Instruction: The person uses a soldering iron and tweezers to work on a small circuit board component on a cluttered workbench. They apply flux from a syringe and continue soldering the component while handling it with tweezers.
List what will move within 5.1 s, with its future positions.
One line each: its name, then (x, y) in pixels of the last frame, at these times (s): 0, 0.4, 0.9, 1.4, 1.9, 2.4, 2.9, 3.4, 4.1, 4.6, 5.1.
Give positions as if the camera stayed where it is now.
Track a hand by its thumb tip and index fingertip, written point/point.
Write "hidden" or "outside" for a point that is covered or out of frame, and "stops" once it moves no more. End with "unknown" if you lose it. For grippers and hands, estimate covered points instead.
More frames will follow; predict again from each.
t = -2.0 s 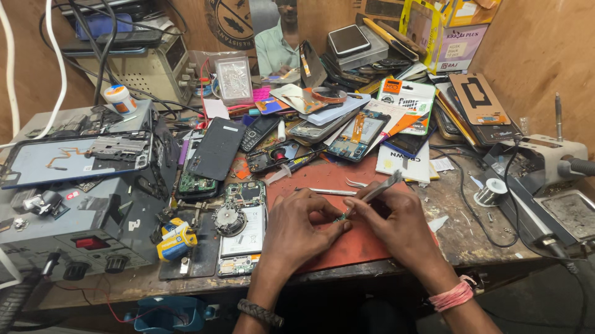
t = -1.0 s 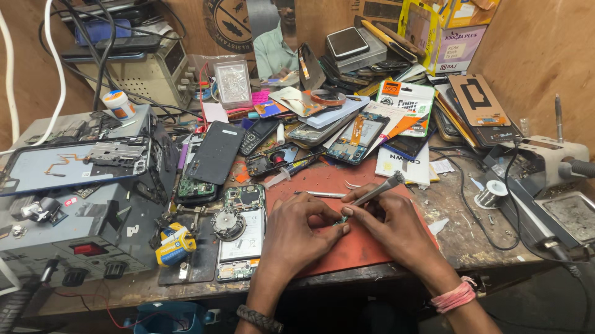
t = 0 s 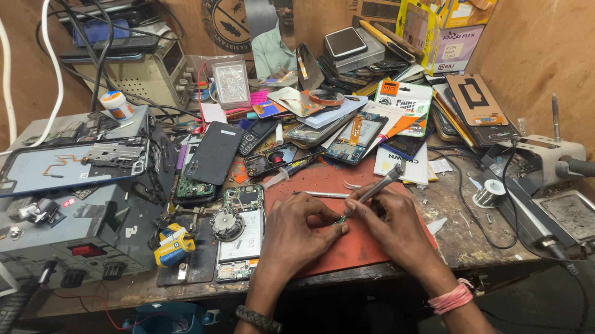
flat-ended metal scraping tool: (376, 188) (376, 188) (376, 189) (374, 192) (376, 190) (374, 193) (379, 191) (375, 190) (370, 176) (412, 194) (389, 189)
left hand: (348, 231)/(333, 220) (347, 231)/(332, 220) (348, 230)/(333, 220) (347, 230)/(332, 220) (346, 232)/(331, 220) (345, 231)/(330, 221) (345, 229)/(330, 217) (344, 228)/(329, 217) (341, 222)/(330, 215) stops
right hand: (352, 205)/(353, 205) (353, 202)/(356, 201) (351, 206)/(353, 203) (348, 209)/(350, 205) (349, 203)/(352, 205) (347, 210)/(349, 206) (351, 204)/(351, 202) (349, 203)/(350, 201) (387, 178)/(368, 202) (408, 177)/(412, 194) (344, 208)/(350, 203)

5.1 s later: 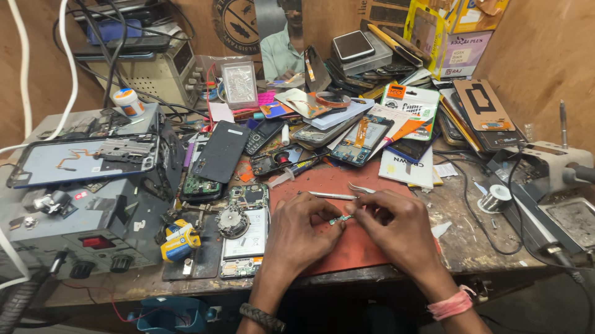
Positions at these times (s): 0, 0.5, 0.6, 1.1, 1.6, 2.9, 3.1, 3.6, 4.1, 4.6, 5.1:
small green circuit board: (340, 220) (340, 219) (341, 220) (339, 221) (343, 222) (346, 219) (347, 217) (332, 205) (347, 218) (348, 225) (350, 222)
flat-ended metal scraping tool: (396, 192) (376, 186) (372, 192) (367, 197) (381, 194) (370, 190) (407, 179) stops
left hand: (343, 225)/(335, 217) (342, 225)/(336, 219) (342, 225)/(335, 217) (344, 226)/(335, 219) (351, 231)/(339, 220) (350, 231)/(338, 220) (350, 229)/(335, 215) (332, 210)/(326, 205) (340, 216)/(341, 201) (343, 220)/(345, 215) (296, 206)/(298, 181)
right hand: (351, 210)/(357, 205) (356, 206)/(358, 205) (353, 212)/(358, 207) (352, 217)/(354, 205) (354, 214)/(358, 202) (351, 212)/(359, 204) (373, 196)/(377, 190) stops

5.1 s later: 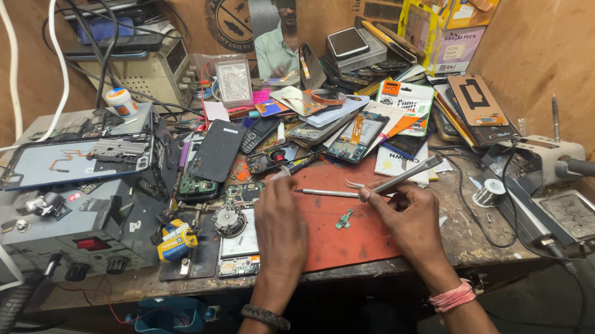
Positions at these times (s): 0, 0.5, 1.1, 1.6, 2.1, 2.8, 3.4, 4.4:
flat-ended metal scraping tool: (403, 176) (399, 180) (391, 184) (376, 183) (367, 192) (367, 190) (397, 188) (377, 202)
left hand: (291, 204)/(292, 179) (341, 226)/(333, 220) (335, 226)/(330, 214) (338, 224)/(331, 215) (336, 222)/(329, 213) (334, 222)/(328, 213) (329, 224)/(346, 211) (329, 222)/(327, 217)
right hand: (365, 193)/(368, 189) (364, 195)/(364, 189) (356, 203)/(357, 198) (349, 207)/(355, 201) (343, 215)/(344, 206) (346, 207)/(350, 202) (360, 195)/(362, 187) (347, 209)/(346, 201)

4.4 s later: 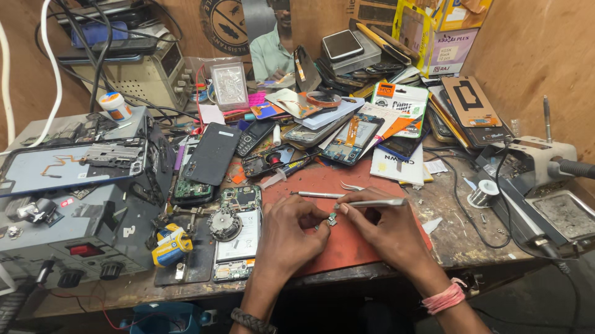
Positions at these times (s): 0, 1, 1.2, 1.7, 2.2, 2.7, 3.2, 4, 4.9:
flat-ended metal scraping tool: (374, 203) (370, 191) (380, 190) (355, 192) (381, 190) (382, 188) (365, 193) (375, 190) (373, 187)
right hand: (345, 210)/(343, 202) (343, 206)/(345, 200) (352, 200)/(351, 199) (364, 187)/(367, 187) (383, 183)/(383, 183) (364, 189)/(357, 192) (344, 208)/(345, 201) (349, 202)/(350, 196) (345, 207)/(347, 208)

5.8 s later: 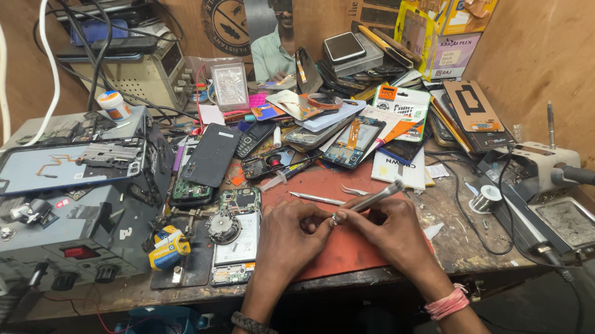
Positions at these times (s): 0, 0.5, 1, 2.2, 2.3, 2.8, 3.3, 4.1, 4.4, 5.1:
right hand: (344, 212)/(344, 205) (348, 218)/(347, 212) (345, 213)/(346, 206) (348, 206)/(349, 202) (346, 217)/(346, 211) (348, 207)/(349, 202) (350, 209)/(345, 193) (347, 216)/(347, 212) stops

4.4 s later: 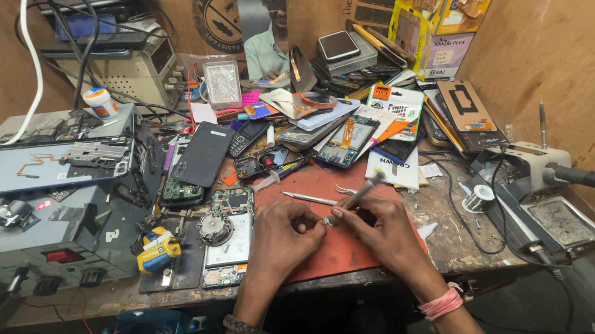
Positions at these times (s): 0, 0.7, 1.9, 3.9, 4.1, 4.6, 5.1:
soldering iron: (573, 175) (573, 175) (573, 175) outside outside (439, 216) (427, 222)
left hand: (320, 225)/(314, 225) (321, 225)/(315, 224) (320, 224)/(316, 225) (326, 226)/(324, 214) stops
right hand: (338, 214)/(337, 211) (337, 218)/(336, 211) (340, 212)/(343, 212) outside/(592, 177) (592, 207)/(585, 186) (380, 210)/(388, 208) (368, 215)/(366, 212)

